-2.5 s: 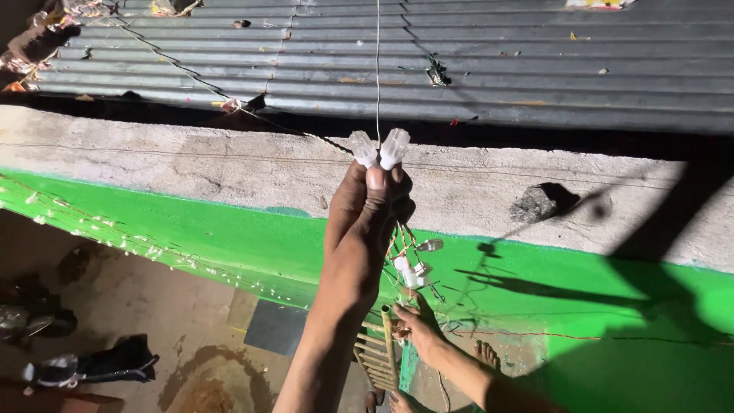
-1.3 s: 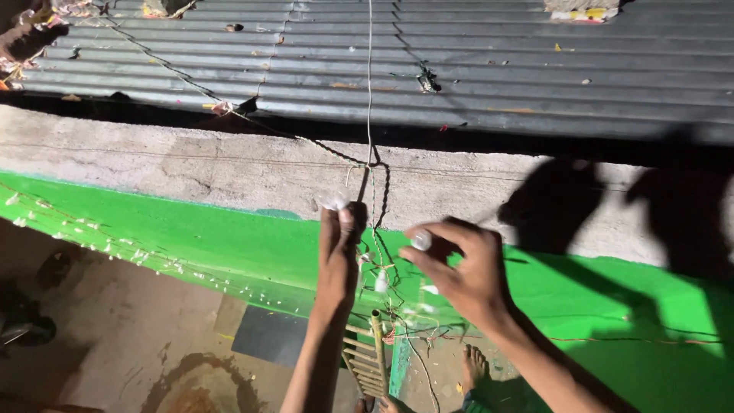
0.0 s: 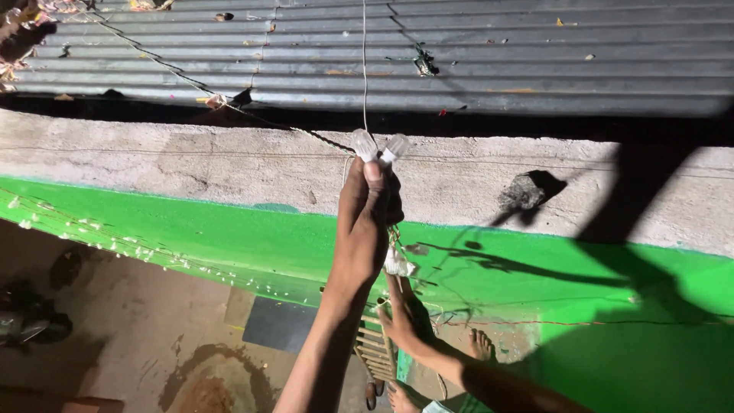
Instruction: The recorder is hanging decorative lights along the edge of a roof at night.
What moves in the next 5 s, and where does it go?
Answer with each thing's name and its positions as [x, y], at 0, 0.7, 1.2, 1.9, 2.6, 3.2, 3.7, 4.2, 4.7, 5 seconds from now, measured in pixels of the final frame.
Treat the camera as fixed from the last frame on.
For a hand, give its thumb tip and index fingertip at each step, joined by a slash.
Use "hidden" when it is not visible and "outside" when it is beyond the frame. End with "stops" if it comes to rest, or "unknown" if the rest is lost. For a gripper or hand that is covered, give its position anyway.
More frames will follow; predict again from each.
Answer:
string of white decorative lights: [377, 151] [307, 169] [360, 201] [368, 189] [365, 151] [282, 172] [345, 183] [366, 196] [375, 198] [338, 181]
left hand: [374, 166]/[390, 182] [310, 183]/[327, 178] [355, 216]/[367, 199] [385, 212]/[395, 201] [379, 173]/[396, 186] [306, 184]/[322, 187] [349, 203]/[368, 190] [387, 223]/[393, 218] [377, 221]/[396, 215] [348, 204]/[365, 202]
right hand: [376, 316]/[388, 277] [402, 342]/[400, 337] [374, 229]/[379, 232] [373, 207]/[375, 194] [383, 303]/[397, 296] [415, 323]/[410, 308] [385, 247]/[383, 223] [381, 212]/[372, 187] [389, 220]/[385, 180] [381, 276]/[397, 223]

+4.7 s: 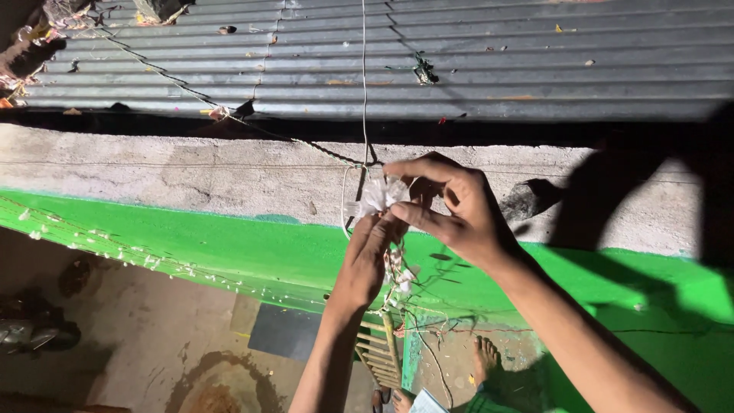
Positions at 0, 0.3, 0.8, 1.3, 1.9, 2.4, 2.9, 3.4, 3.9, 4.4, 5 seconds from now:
string of white decorative lights: [380, 196] [343, 180] [330, 185] [332, 185] [328, 192] [338, 187] [349, 164] [316, 152] [206, 162] [342, 188] [298, 164]
left hand: [382, 219]/[401, 213] [353, 202]/[370, 201] [350, 196]/[360, 201] [353, 195]/[363, 208] [346, 198]/[355, 210] [351, 192]/[361, 207] [364, 179]/[373, 195] [339, 159]/[353, 172] [250, 176]/[253, 173] [345, 208]/[371, 194] [309, 177]/[338, 190]
right hand: [393, 216]/[389, 177] [387, 274]/[402, 222] [386, 278]/[403, 251] [394, 281]/[398, 265] [406, 282]/[405, 261] [411, 260]/[408, 250] [425, 284]/[419, 274] [384, 285]/[396, 274] [425, 270]/[423, 268] [348, 197]/[356, 194] [413, 236]/[410, 228]

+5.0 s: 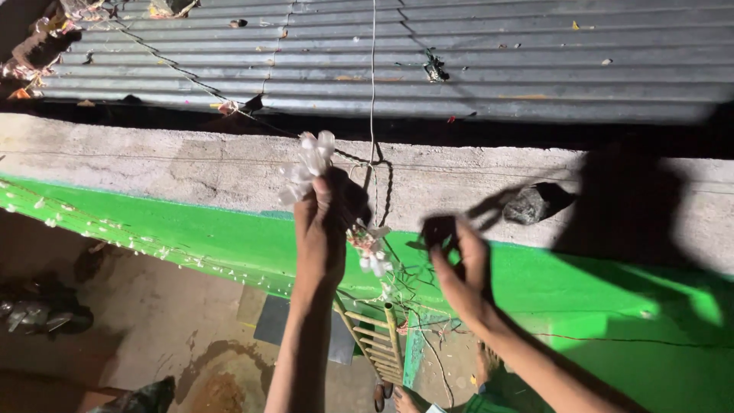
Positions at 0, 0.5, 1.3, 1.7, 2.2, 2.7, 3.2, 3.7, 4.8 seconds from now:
string of white decorative lights: [307, 165] [305, 145] [340, 178] [347, 186] [345, 176] [325, 162] [324, 116] [326, 112] [299, 153]
left hand: [319, 179]/[348, 192] [319, 157]/[345, 184] [341, 195]/[383, 186] [366, 210]/[381, 199] [356, 191]/[377, 181] [331, 175]/[349, 201] [340, 133]/[364, 159] [338, 127]/[363, 155] [323, 175]/[321, 148]
right hand: [423, 239]/[420, 230] [389, 270]/[389, 274] [351, 199]/[357, 196] [351, 198]/[363, 185] [361, 257]/[363, 247] [384, 285]/[394, 256] [385, 314]/[413, 277] [388, 285]/[413, 254] [415, 281]/[425, 282]

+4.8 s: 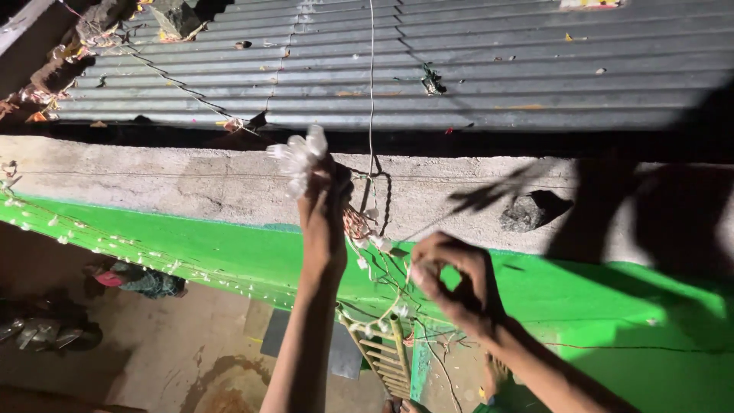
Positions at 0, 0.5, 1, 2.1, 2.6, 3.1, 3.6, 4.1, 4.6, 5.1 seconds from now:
string of white decorative lights: [300, 158] [350, 169] [365, 187] [311, 149] [363, 167] [336, 165] [303, 157] [321, 135] [304, 159] [341, 167]
left hand: [324, 179]/[321, 154] [368, 194]/[377, 175] [377, 199]/[398, 223] [322, 166]/[343, 185] [362, 187]/[379, 166] [345, 186]/[357, 168] [309, 167]/[329, 182] [329, 147]/[352, 155] [329, 182]/[330, 172] [347, 185]/[370, 171]
right hand: [412, 275]/[422, 277] [381, 216]/[391, 230] [375, 189]/[397, 183] [404, 323]/[405, 324] [372, 185]/[406, 197] [365, 183]/[380, 184] [393, 259]/[415, 239] [355, 293]/[365, 259] [381, 249]/[381, 242] [342, 179]/[352, 173]

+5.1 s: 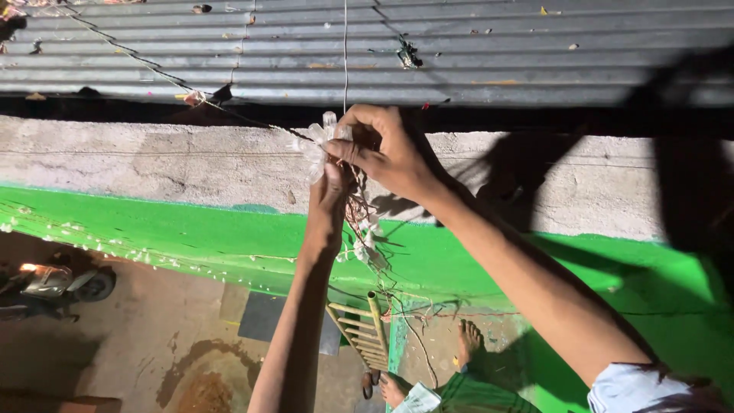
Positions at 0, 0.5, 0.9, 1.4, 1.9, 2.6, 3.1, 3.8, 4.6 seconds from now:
string of white decorative lights: [322, 143] [318, 149] [308, 127] [313, 90] [257, 125] [303, 121] [317, 82] [233, 106] [290, 102]
left hand: [329, 163]/[353, 148] [329, 162]/[351, 145] [317, 143]/[334, 156] [327, 113]/[347, 123] [290, 156]/[295, 149] [319, 137]/[339, 133] [324, 105]/[345, 120] [262, 133]/[266, 118] [301, 125]/[316, 120]
right hand: [325, 157]/[335, 151] [322, 161]/[325, 149] [375, 243]/[374, 245] [339, 261]/[348, 236] [390, 207]/[388, 192] [316, 141]/[325, 125] [333, 259]/[340, 239] [342, 227]/[337, 219] [345, 197]/[335, 174]

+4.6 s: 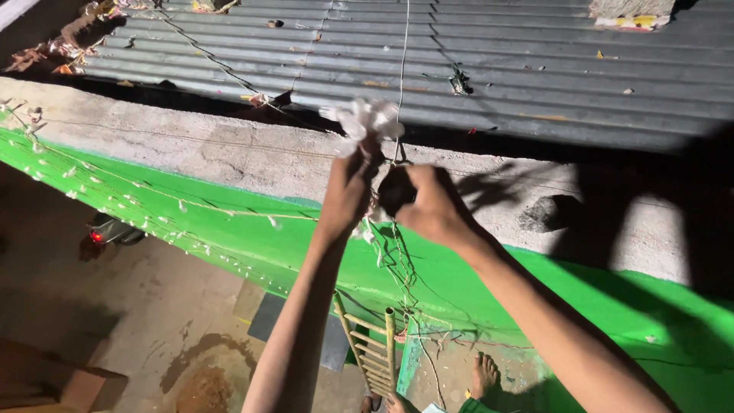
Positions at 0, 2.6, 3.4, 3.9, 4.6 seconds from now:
string of white decorative lights: [364, 123] [349, 50] [319, 54] [315, 61] [316, 70]
red-handled cutting pliers: hidden [500, 333] [398, 290] [397, 288] [404, 301]
left hand: [370, 144]/[384, 141] [345, 56]/[358, 91] [310, 57]/[329, 93] [306, 69]/[324, 108] [311, 79]/[326, 115]
right hand: [399, 214]/[393, 192] [497, 378]/[472, 353] [423, 326]/[403, 303] [417, 329]/[406, 313] [418, 354]/[400, 332]

